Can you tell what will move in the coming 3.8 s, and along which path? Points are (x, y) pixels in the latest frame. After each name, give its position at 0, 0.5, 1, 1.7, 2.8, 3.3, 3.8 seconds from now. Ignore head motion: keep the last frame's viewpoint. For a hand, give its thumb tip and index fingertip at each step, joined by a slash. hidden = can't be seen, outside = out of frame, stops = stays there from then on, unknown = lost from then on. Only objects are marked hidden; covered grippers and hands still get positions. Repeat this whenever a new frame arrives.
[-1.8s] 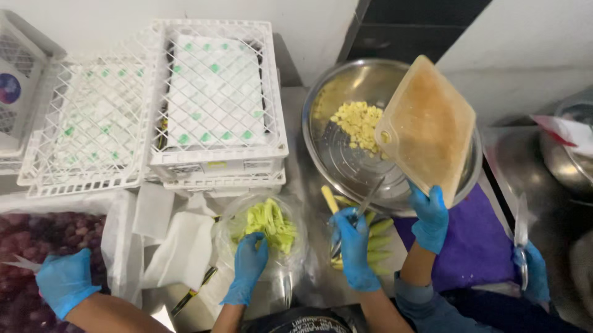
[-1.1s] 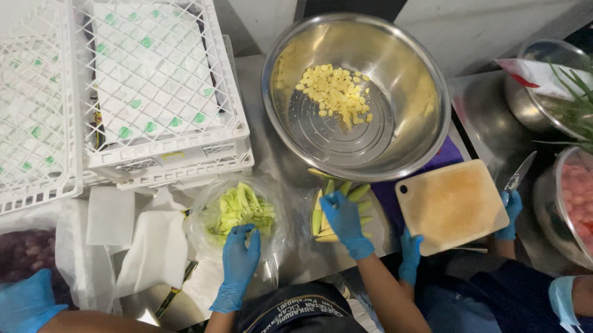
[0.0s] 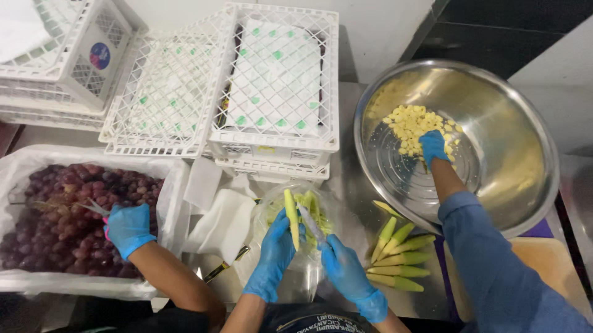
small steel knife: (313, 227) (311, 242) (329, 219) (322, 217) (317, 214) (316, 207) (309, 245)
baby corn ear: (292, 217) (288, 214) (306, 220) (312, 224) (303, 222) (291, 228) (292, 224)
left hand: (288, 216)/(296, 203) (285, 216)/(295, 205) (305, 237)/(309, 228) (308, 238)/(309, 233) (296, 224)/(304, 227) (296, 225)/(302, 231) (293, 235)/(294, 215)
right hand: (323, 247)/(325, 248) (320, 259)/(323, 262) (316, 236)/(321, 228) (315, 239)/(316, 233) (304, 226)/(306, 231) (307, 217)/(312, 210) (314, 246)/(302, 242)

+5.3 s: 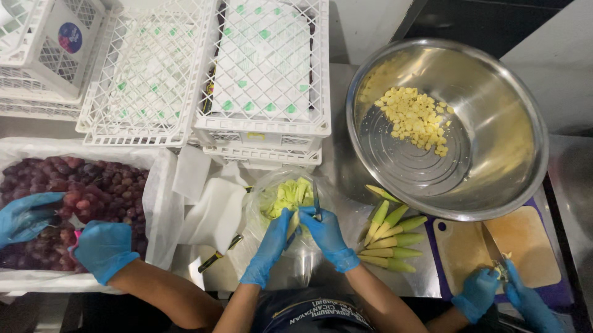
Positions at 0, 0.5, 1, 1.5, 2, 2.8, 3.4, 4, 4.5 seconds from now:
small steel knife: (317, 205) (311, 213) (314, 213) (339, 214) (344, 208) (383, 223) (353, 223) (303, 222) (305, 229)
baby corn ear: (295, 222) (294, 211) (300, 205) (312, 211) (312, 210) (456, 153) stops
baby corn ear: (376, 222) (376, 222) (376, 222) (376, 222) (376, 222) (376, 222) (341, 218) (280, 198) (283, 200)
left hand: (288, 210)/(301, 223) (280, 191)/(282, 194) (301, 206)/(287, 190) (281, 193)/(279, 184) (293, 202)/(299, 198) (293, 219)/(293, 210) (311, 222)/(317, 219) (274, 201)/(282, 189) (278, 202)/(291, 195)
right hand: (300, 212)/(297, 210) (300, 221)/(301, 225) (306, 216)/(306, 219) (318, 215)/(317, 207) (326, 213)/(324, 214) (373, 210)/(379, 206) (343, 233)/(351, 225) (315, 239)/(319, 240) (315, 243)/(319, 244)

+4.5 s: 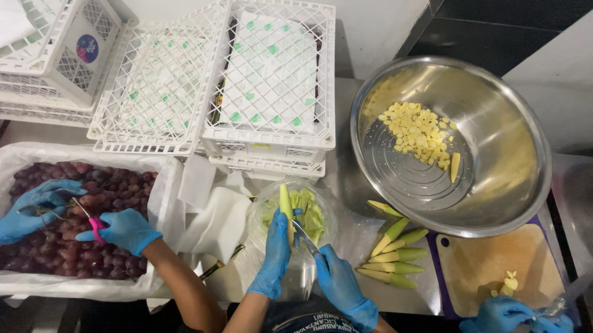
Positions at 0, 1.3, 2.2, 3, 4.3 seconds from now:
small steel knife: (308, 240) (321, 230) (324, 219) (325, 212) (314, 241)
baby corn ear: (286, 211) (293, 209) (305, 226) (305, 220) (303, 225)
left hand: (282, 213)/(294, 206) (297, 218)/(289, 202) (302, 215)/(312, 225) (305, 221)/(312, 229) (305, 230)/(299, 220)
right hand: (317, 255)/(322, 256) (320, 243)/(321, 247) (311, 221)/(313, 233) (309, 221)/(308, 222) (310, 239)/(311, 245)

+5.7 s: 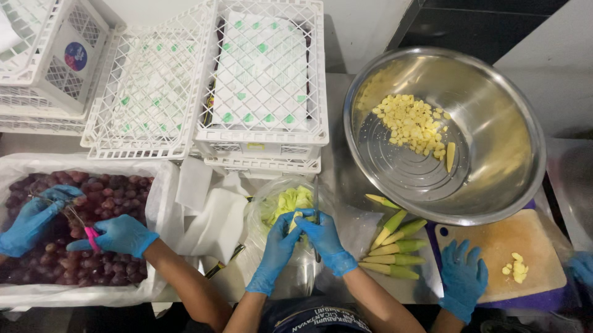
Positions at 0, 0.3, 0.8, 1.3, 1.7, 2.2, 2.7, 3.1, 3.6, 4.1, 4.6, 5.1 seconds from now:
small steel knife: (317, 211) (321, 210) (299, 228) (302, 229) (313, 214) (324, 206) (314, 215) (302, 225) (327, 220) (333, 222) (322, 226) (344, 215)
baby corn ear: (296, 221) (303, 221) (292, 229) (290, 228) (286, 224) (298, 230) (300, 228) (288, 231) (297, 223) (297, 215) (296, 225) (310, 223)
left hand: (301, 224)/(300, 214) (306, 225)/(306, 216) (302, 235)/(299, 218) (299, 229)/(299, 219) (295, 234)/(290, 219) (291, 225)/(299, 219) (299, 224)/(299, 213) (287, 218)/(282, 207) (289, 212)/(292, 213) (301, 214)/(295, 199) (260, 193)/(268, 200) (293, 208)/(300, 220)
right hand: (295, 214)/(293, 208) (308, 206)/(304, 210) (306, 236)/(309, 236) (305, 234)/(307, 236) (299, 224)/(301, 224) (306, 210)/(303, 212) (305, 214)/(305, 219) (300, 226)/(303, 218) (310, 225)/(309, 223) (316, 222)/(316, 226) (307, 233)/(308, 229) (325, 225)/(327, 222)

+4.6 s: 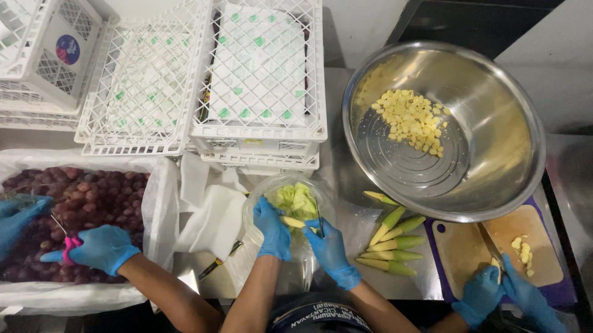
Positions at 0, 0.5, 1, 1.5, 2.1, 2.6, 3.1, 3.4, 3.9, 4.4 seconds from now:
small steel knife: (321, 222) (343, 211) (415, 218) (362, 194) (324, 256) (306, 224) (305, 228) (307, 227) (316, 204) (321, 204)
baby corn ear: (294, 222) (307, 220) (420, 166) stops
baby corn ear: (381, 198) (381, 198) (381, 198) (344, 201) (297, 206) (280, 201) (282, 202) (283, 205) (299, 209) (305, 212)
left hand: (257, 189)/(265, 196) (291, 204)/(298, 216) (285, 224)/(285, 209) (290, 232)/(292, 225) (293, 206)/(301, 194) (276, 201)/(281, 187) (279, 204)/(284, 192) (284, 212)/(286, 199) (294, 214)/(300, 203) (298, 218)/(304, 205)
right hand: (305, 229)/(307, 225) (323, 221)/(325, 218) (400, 213)/(417, 201) (374, 194)/(374, 183) (321, 248)/(315, 216) (316, 239)/(320, 241) (316, 243)/(318, 244) (315, 242)/(318, 243) (304, 227)/(310, 219) (311, 222)/(313, 223)

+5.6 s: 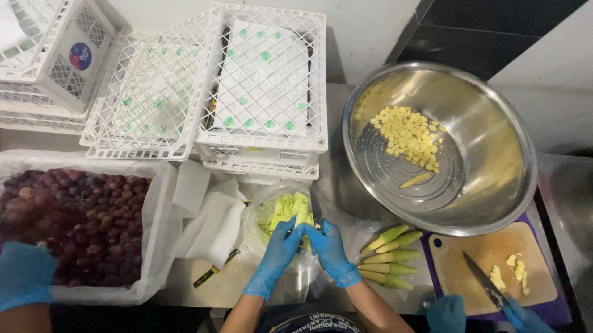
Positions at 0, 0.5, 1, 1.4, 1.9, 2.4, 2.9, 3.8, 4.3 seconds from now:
small steel knife: (316, 222) (322, 207) (300, 221) (302, 236) (308, 251) (312, 231) (317, 219) (314, 217) (322, 222)
baby corn ear: (302, 215) (294, 213) (285, 218) (294, 225) (293, 224) (283, 229) (291, 230) (297, 226) (292, 227)
left hand: (301, 226)/(303, 218) (290, 223)/(290, 218) (286, 220)/(288, 210) (298, 235)/(297, 220) (298, 229)/(301, 226) (294, 231)/(289, 225) (299, 233)/(295, 228) (296, 239)/(295, 220) (293, 236)/(291, 223)
right hand: (305, 225)/(304, 227) (313, 214)/(317, 211) (303, 236)/(306, 235) (308, 241)/(306, 253) (306, 238)/(303, 256) (306, 234)/(300, 244) (297, 227)/(292, 222) (292, 229)/(294, 215) (302, 223)/(299, 222)

